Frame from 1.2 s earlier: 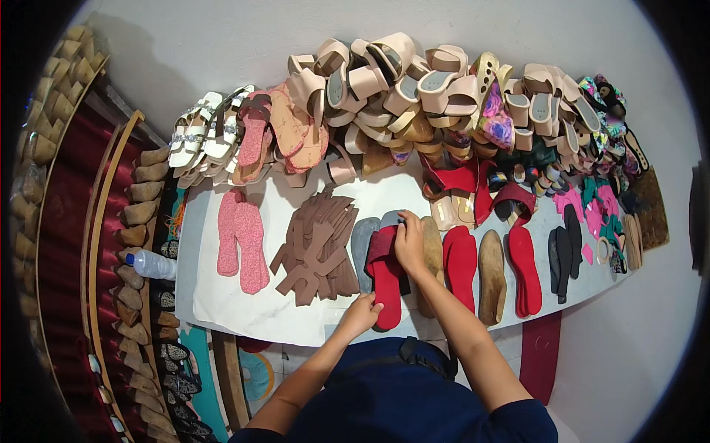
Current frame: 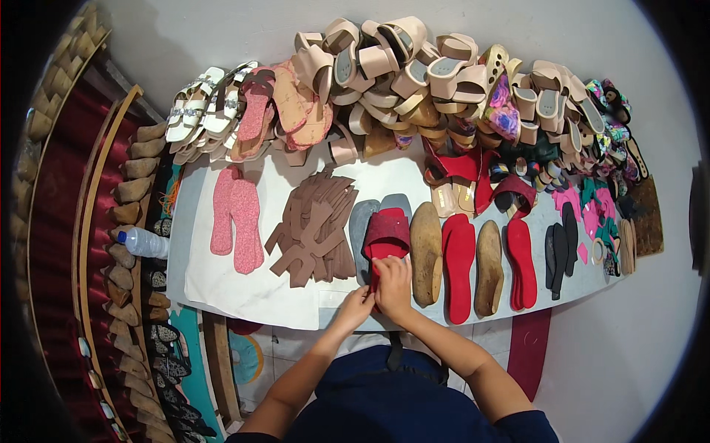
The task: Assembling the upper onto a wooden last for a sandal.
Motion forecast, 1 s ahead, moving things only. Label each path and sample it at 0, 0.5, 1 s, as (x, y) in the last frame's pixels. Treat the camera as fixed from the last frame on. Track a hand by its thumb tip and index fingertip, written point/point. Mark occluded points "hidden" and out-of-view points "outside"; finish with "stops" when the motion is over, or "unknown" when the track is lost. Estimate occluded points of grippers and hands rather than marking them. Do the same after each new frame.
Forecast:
right hand: (379, 278)/(378, 260) (388, 290)/(393, 276) (390, 289)/(390, 279)

